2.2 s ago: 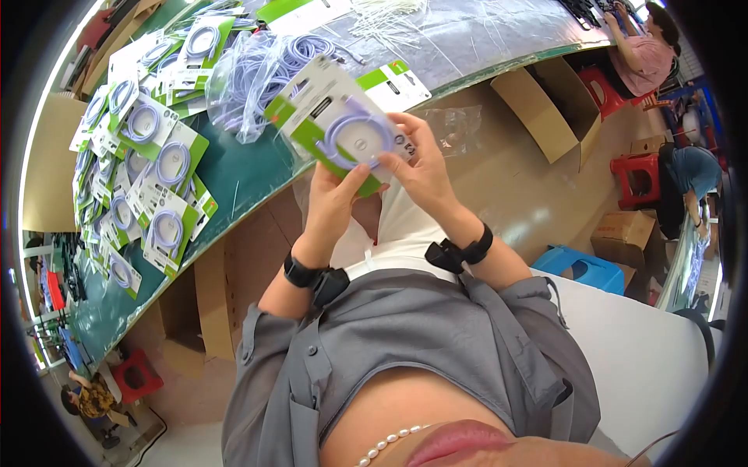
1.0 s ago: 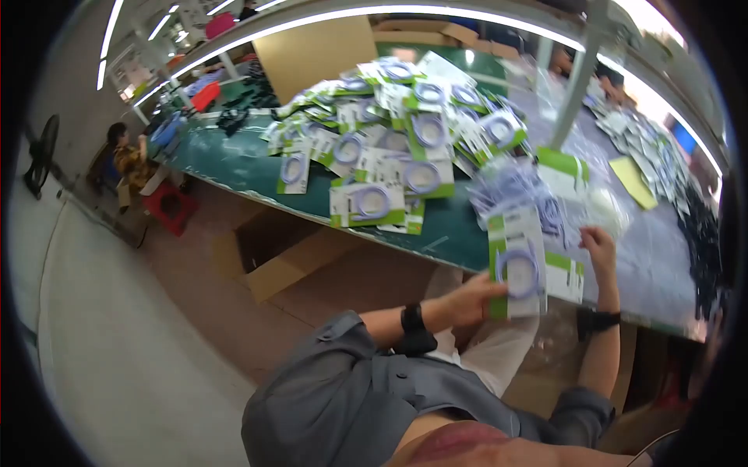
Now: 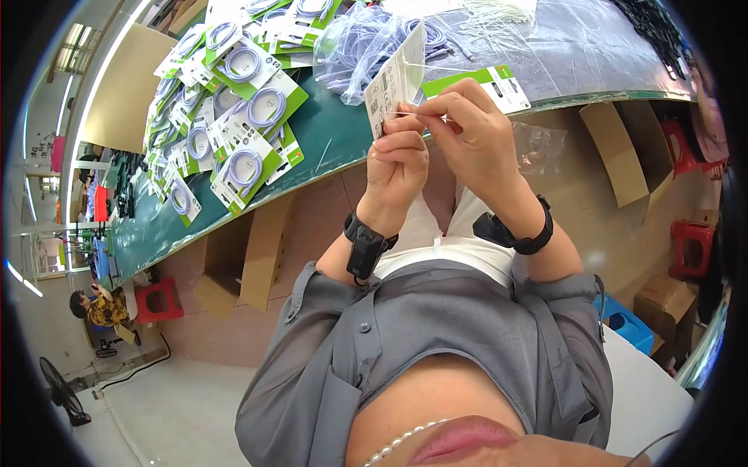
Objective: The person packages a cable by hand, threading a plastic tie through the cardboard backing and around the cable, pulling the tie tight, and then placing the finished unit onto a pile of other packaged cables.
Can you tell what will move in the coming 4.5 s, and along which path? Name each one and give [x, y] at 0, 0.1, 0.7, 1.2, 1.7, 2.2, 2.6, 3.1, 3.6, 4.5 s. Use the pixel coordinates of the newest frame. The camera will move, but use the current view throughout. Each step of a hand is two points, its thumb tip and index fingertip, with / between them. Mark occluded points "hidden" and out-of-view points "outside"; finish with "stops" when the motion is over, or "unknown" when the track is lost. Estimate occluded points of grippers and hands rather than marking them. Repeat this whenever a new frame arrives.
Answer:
green and white card with coiled purple cable: [395, 82] [394, 82] [396, 87] [400, 89] [426, 92] [411, 88] [409, 89] [412, 98] [429, 104] [533, 225]
white plastic zip tie: [404, 113] [404, 114] [404, 119] [411, 120] hidden hidden hidden hidden [460, 144] [520, 121]
left hand: [389, 117]/[399, 106] [388, 119]/[398, 106] [391, 121]/[399, 110] [390, 120]/[402, 113] [408, 114]/[431, 98] [428, 127]/[421, 102] [431, 130]/[420, 102] [432, 137]/[424, 110] [437, 141]/[437, 116] [479, 187]/[496, 173]
right hand: [430, 116]/[427, 108] [429, 117]/[427, 110] [426, 120]/[425, 113] [428, 123]/[426, 116] [461, 124]/[463, 97] [485, 114]/[494, 81] [457, 136]/[468, 98] [468, 148]/[467, 130] [470, 165]/[462, 157] [514, 198]/[521, 140]

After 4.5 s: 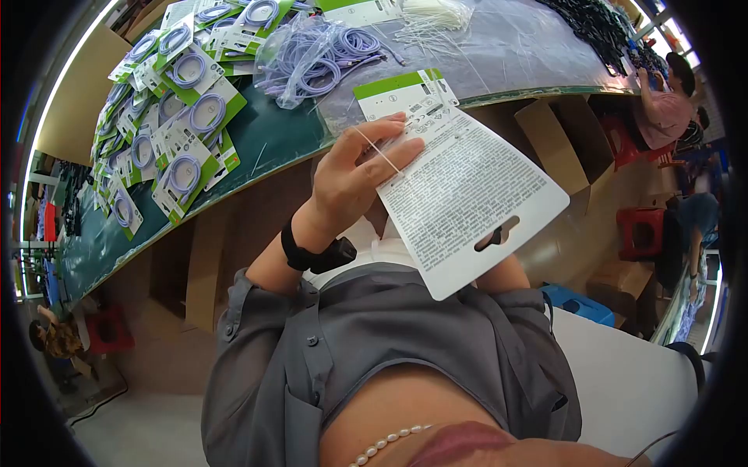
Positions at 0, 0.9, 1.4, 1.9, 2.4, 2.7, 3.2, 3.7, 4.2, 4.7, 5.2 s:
green and white card with coiled purple cable: [462, 196] [469, 234] [468, 222] [379, 86] [376, 88] [375, 89] [380, 90] stops
white plastic zip tie: [442, 103] [452, 130] [438, 107] [419, 157] [413, 152] [412, 152] [409, 150] [410, 150] [410, 149] [405, 147] [402, 145]
left hand: [404, 165]/[418, 145] [420, 196]/[418, 161] [413, 188]/[417, 157] [390, 142]/[383, 120] [386, 140]/[380, 117] [390, 146]/[382, 122] [394, 151]/[384, 130] [397, 154]/[386, 135] stops
right hand: [439, 172]/[444, 122] [445, 183]/[433, 152] [439, 183]/[420, 165] [441, 154]/[445, 142] [430, 145]/[428, 139] [424, 145]/[424, 140] [422, 145]/[424, 140] unknown

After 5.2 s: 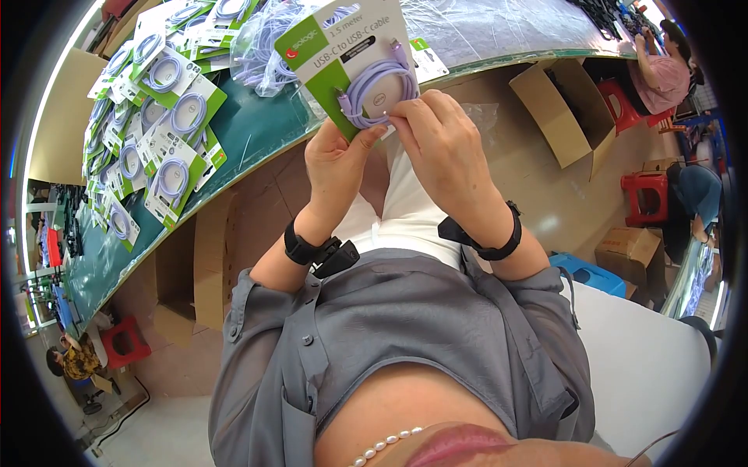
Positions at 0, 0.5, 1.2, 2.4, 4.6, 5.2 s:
green and white card with coiled purple cable: [356, 68] [356, 67] [353, 71] [340, 74] [333, 67] [339, 68]
left hand: [379, 128]/[370, 111] [377, 129]/[368, 110] [377, 132]/[368, 115] [365, 137]/[355, 113] [357, 125]/[347, 101] [364, 129]/[354, 108]

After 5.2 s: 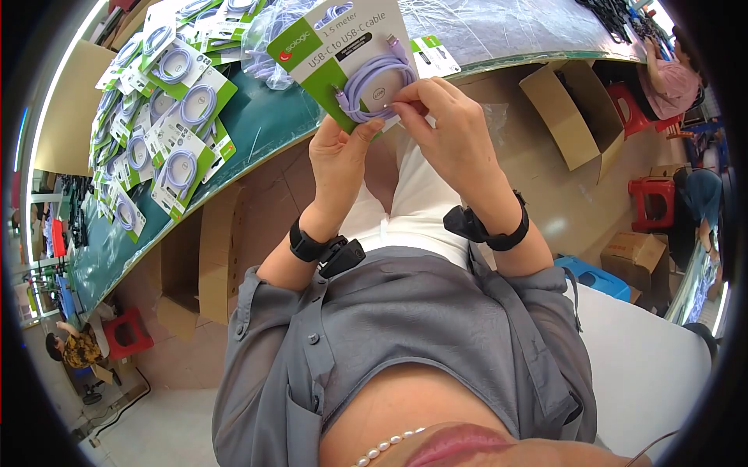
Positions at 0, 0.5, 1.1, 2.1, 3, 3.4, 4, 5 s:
green and white card with coiled purple cable: [353, 61] [325, 74] [322, 78] [320, 94] [345, 80] [352, 80] [374, 74] [399, 132]
left hand: [377, 122]/[368, 102] [337, 126]/[332, 100] [317, 138]/[322, 106] [322, 141]/[322, 115] [337, 94]/[340, 85] [359, 104]/[346, 85] [377, 119]/[371, 99] [384, 131]/[380, 124]
right hand: [403, 105]/[407, 99] [437, 75]/[430, 73] [376, 122]/[369, 94] [363, 134]/[353, 116] [373, 90]/[381, 79] [384, 85]/[389, 89] [366, 87]/[419, 31] [395, 109]/[373, 104]

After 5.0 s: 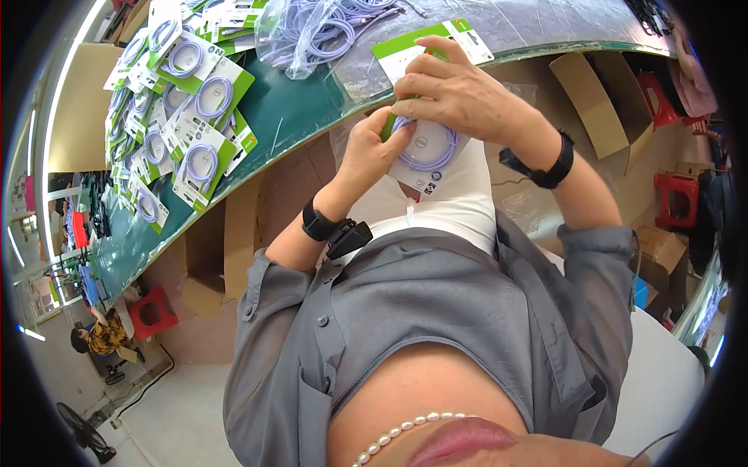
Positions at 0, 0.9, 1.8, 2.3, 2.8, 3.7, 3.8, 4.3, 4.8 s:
green and white card with coiled purple cable: [430, 131] [400, 101] [394, 98] [404, 110] [393, 109] [386, 91] [374, 84] [377, 72] [383, 73]
left hand: [414, 128]/[409, 119] [384, 117]/[382, 117] [380, 118]/[378, 110] [393, 131]/[387, 121] [391, 131]/[381, 119] [385, 128]/[377, 104] [377, 121]/[368, 98] [377, 103]/[365, 90] [382, 113]/[370, 95]
right hand: [426, 109]/[403, 103] [430, 76]/[425, 47] [416, 104]/[437, 85] [402, 113]/[402, 107] [394, 100]/[400, 84] [414, 107]/[417, 85] [414, 98]/[410, 82] [399, 67]/[413, 57] [364, 84]/[378, 45]

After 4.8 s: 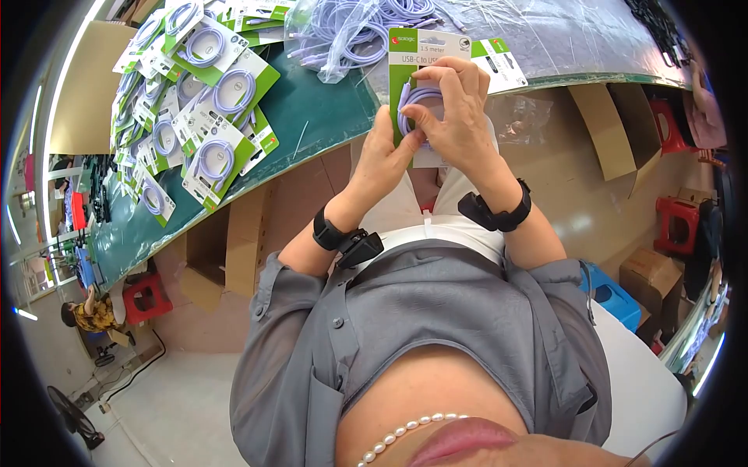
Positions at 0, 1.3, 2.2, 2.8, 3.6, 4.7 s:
green and white card with coiled purple cable: [428, 93] [444, 115] hidden hidden hidden hidden
coiled purple cable: [365, 44] [365, 44] [368, 34] [437, 61] [454, 117] [460, 133]
left hand: [421, 133]/[409, 111] [416, 119]/[420, 109] [381, 50]/[384, 34] [434, 101]/[453, 91] [439, 108]/[453, 110] [447, 113]/[449, 138]
right hand: [409, 103]/[428, 64] [445, 120]/[437, 103] [425, 141]/[419, 141] [469, 66]/[451, 62] [500, 113]/[492, 109] [484, 125]/[477, 128]

